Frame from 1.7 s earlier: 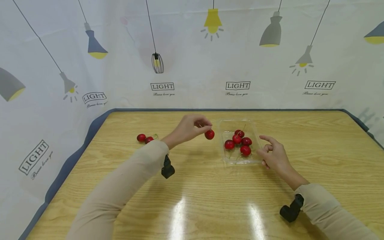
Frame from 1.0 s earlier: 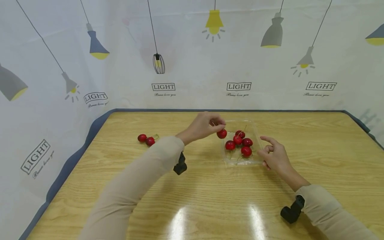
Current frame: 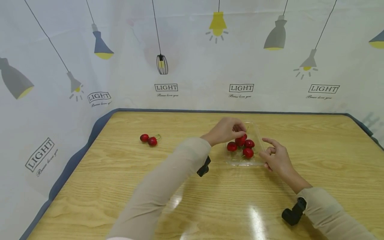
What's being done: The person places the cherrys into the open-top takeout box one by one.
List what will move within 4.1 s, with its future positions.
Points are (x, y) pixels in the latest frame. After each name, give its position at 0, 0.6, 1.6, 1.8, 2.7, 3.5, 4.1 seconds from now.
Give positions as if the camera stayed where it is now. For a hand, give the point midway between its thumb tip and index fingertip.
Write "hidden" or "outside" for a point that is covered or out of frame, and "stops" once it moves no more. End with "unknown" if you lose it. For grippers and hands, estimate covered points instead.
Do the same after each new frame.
red cherry: (242, 138) hidden hidden hidden hidden (231, 139) (231, 139)
left hand: (243, 133) (246, 137) (245, 140) (244, 140) (239, 136) (224, 128) (207, 123)

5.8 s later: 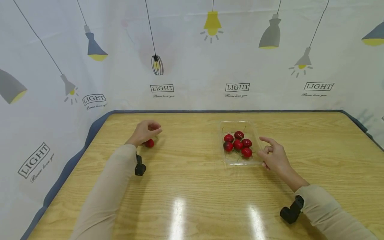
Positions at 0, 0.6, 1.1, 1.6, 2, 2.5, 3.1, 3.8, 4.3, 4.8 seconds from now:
pair of red cherries: (148, 143) (148, 143) (148, 143) (148, 145) (148, 145) (151, 143) (156, 141) (164, 138) (172, 137) (178, 137)
left hand: (163, 128) (160, 131) (160, 134) (161, 136) (161, 135) (162, 132) (165, 129) (169, 128) (175, 127) (181, 128)

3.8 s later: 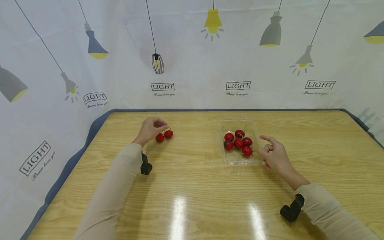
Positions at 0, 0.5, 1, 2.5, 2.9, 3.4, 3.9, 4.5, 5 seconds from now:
pair of red cherries: (164, 136) (172, 135) (178, 136) (201, 135) (210, 132) (221, 131) (229, 137) (236, 140) (241, 143)
left hand: (169, 126) (176, 126) (182, 127) (206, 125) (215, 123) (227, 122) (235, 127) (241, 130) (246, 134)

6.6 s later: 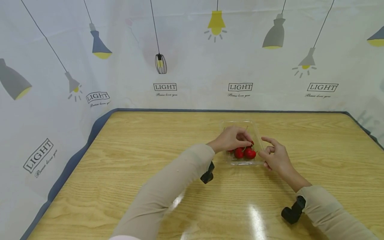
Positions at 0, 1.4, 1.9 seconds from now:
left hand: (248, 142) (245, 141) (237, 133)

